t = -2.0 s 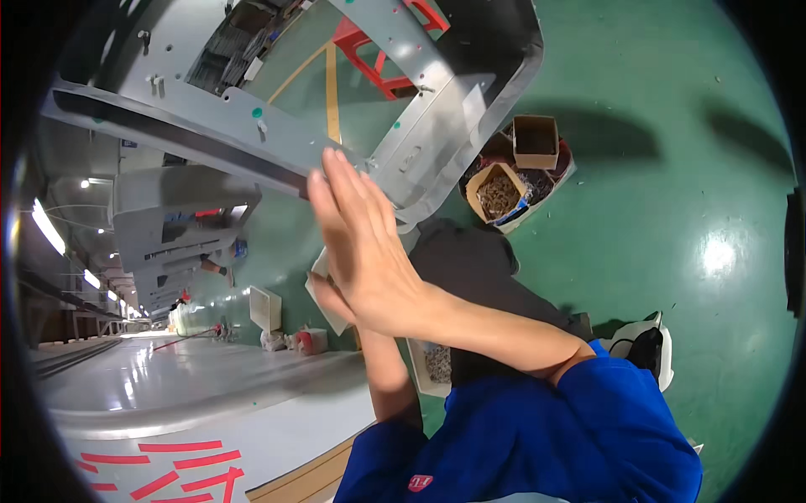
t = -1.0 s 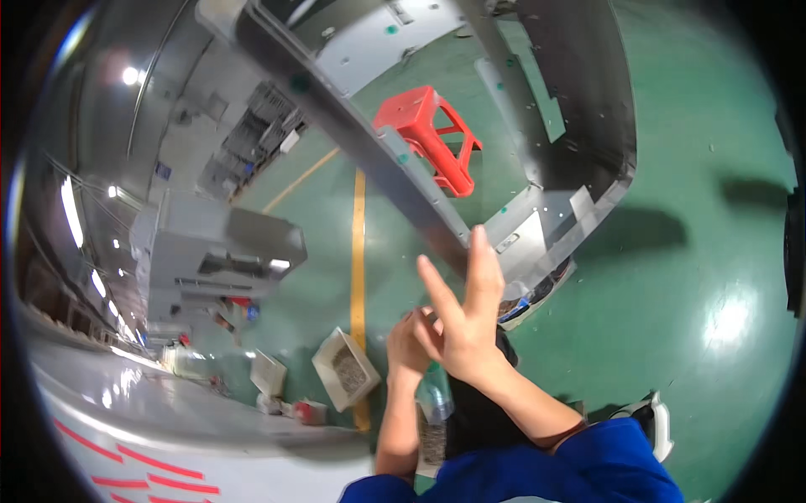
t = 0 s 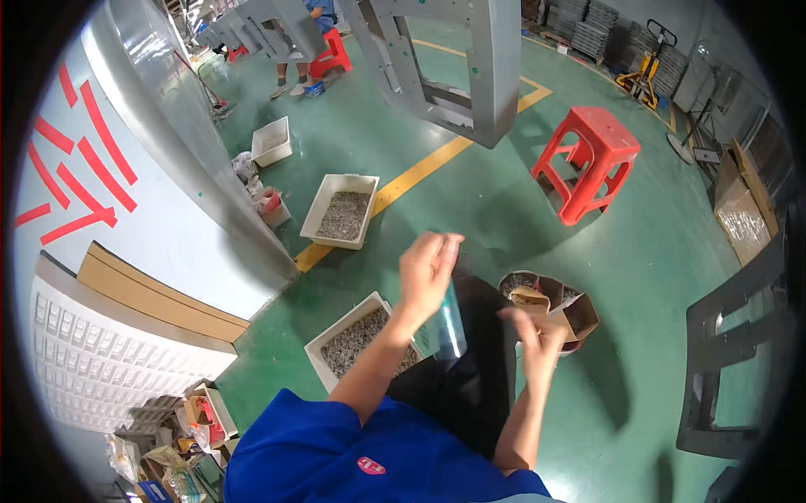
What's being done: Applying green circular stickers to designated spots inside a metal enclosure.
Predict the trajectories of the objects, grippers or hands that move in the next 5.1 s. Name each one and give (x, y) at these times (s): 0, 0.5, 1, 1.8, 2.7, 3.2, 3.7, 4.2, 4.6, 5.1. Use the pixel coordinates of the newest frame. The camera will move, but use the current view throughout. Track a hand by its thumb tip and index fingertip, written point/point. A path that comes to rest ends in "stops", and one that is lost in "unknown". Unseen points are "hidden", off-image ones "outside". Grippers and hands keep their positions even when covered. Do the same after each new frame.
gray metal enclosure: (438, 65) (438, 65) (438, 65) (485, 94) (409, 63) (451, 65) (495, 79) (485, 103) (492, 100) (513, 85)
clear sheet of green stickers: (443, 324) (436, 314) (444, 345) (447, 317) (448, 318) (438, 317) (448, 320) (442, 320) stops
left hand: (452, 243)/(458, 239) (426, 248)/(439, 241) (478, 274)/(482, 263) (549, 102)/(537, 99) (379, 119)/(317, 99) (458, 99)/(388, 60) (464, 100)/(427, 54) (433, 101)/(419, 67) (451, 109)/(430, 64) (494, 122)/(449, 64)
right hand: (516, 318)/(514, 312) (454, 292)/(442, 276) (458, 314)/(457, 271) (460, 300)/(471, 303) (457, 303)/(470, 305) (452, 305)/(463, 306) (453, 308)/(464, 310) (445, 309)/(457, 308) stops

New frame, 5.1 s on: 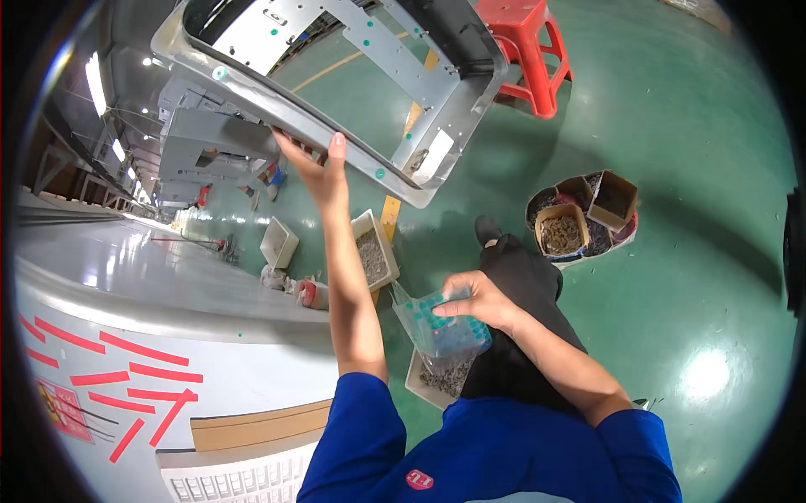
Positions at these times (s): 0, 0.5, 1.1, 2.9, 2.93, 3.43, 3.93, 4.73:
gray metal enclosure: (338, 86) (436, 24) (720, 158) stops
clear sheet of green stickers: (443, 327) (447, 324) (443, 324) (423, 329) (423, 329) (452, 332) (400, 296) (439, 320)
left hand: (340, 137)/(276, 129) (258, 206)/(239, 133) outside unknown
right hand: (436, 315)/(447, 306) (449, 310)/(460, 303) (444, 311)/(454, 305) (446, 321)/(448, 315) (447, 321)/(449, 315) (446, 320)/(453, 313) (410, 290)/(415, 282) (428, 330)/(427, 321)

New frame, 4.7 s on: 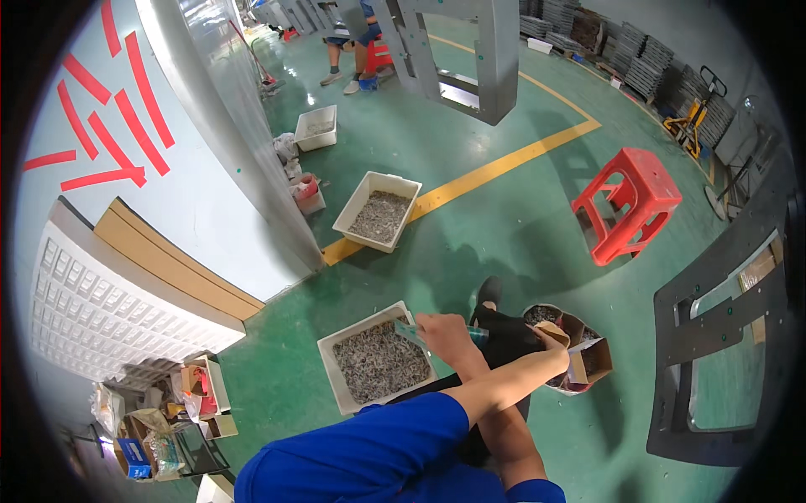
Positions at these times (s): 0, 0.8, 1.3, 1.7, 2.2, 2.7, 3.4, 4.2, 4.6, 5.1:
gray metal enclosure: (451, 57) (451, 57) (451, 57) (451, 57) (451, 57) (451, 57) (562, 112) (650, 158) (717, 206) (506, 100)
clear sheet of green stickers: (435, 333) (423, 336) (428, 335) (423, 342) (427, 337) (442, 336) (464, 336) (458, 334) (459, 331) (473, 328)
left hand: (533, 382)/(531, 377) (533, 384)/(532, 379) (535, 385)/(535, 379) (534, 386)/(534, 379) (533, 389)/(534, 382) (561, 284)/(560, 281) (485, 120)/(451, 88) (601, 162)/(560, 116) (615, 166)/(591, 135) (465, 155)/(385, 95)
right hand: (417, 332)/(425, 326) (418, 332)/(425, 328) (420, 331)/(425, 329) (424, 330)/(425, 330) (422, 330)/(423, 328) (424, 326)/(421, 313) (430, 332)/(427, 330) (419, 330)/(416, 327) (419, 323)/(417, 323) (434, 321)/(430, 318)

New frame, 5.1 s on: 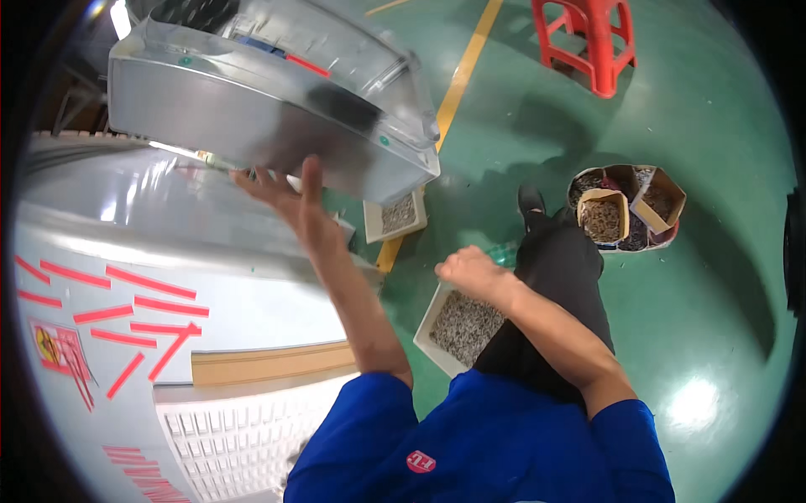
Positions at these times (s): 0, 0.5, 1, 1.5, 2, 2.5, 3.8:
gray metal enclosure: (277, 101) (297, 73) (369, 22) (377, 45) outside (277, 15) outside
clear sheet of green stickers: (497, 257) (491, 264) (489, 264) (486, 265) (487, 265) hidden (490, 276)
left hand: (312, 155)/(238, 173) (323, 107)/(251, 116) (321, 90)/(314, 75) (320, 94)/(315, 77) (379, 75)/(312, 71) (520, 110)/(411, 102) (572, 194)/(537, 132)
right hand: (456, 275)/(451, 274) (454, 283)/(450, 283) (450, 283)/(448, 282) (450, 285)/(447, 287) (447, 286)/(447, 287) (447, 285)/(452, 281) (457, 304)/(457, 301)

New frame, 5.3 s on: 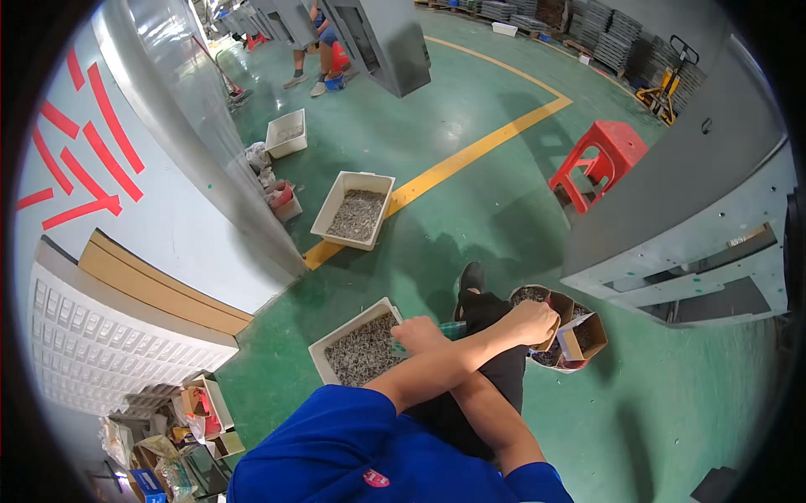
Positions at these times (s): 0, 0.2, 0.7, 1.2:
gray metal enclosure: (378, 45) (378, 45) (430, 45) (433, 56)
left hand: (548, 330)/(541, 324) (551, 317)/(549, 312) (452, 78)/(404, 64) (424, 67)/(405, 69)

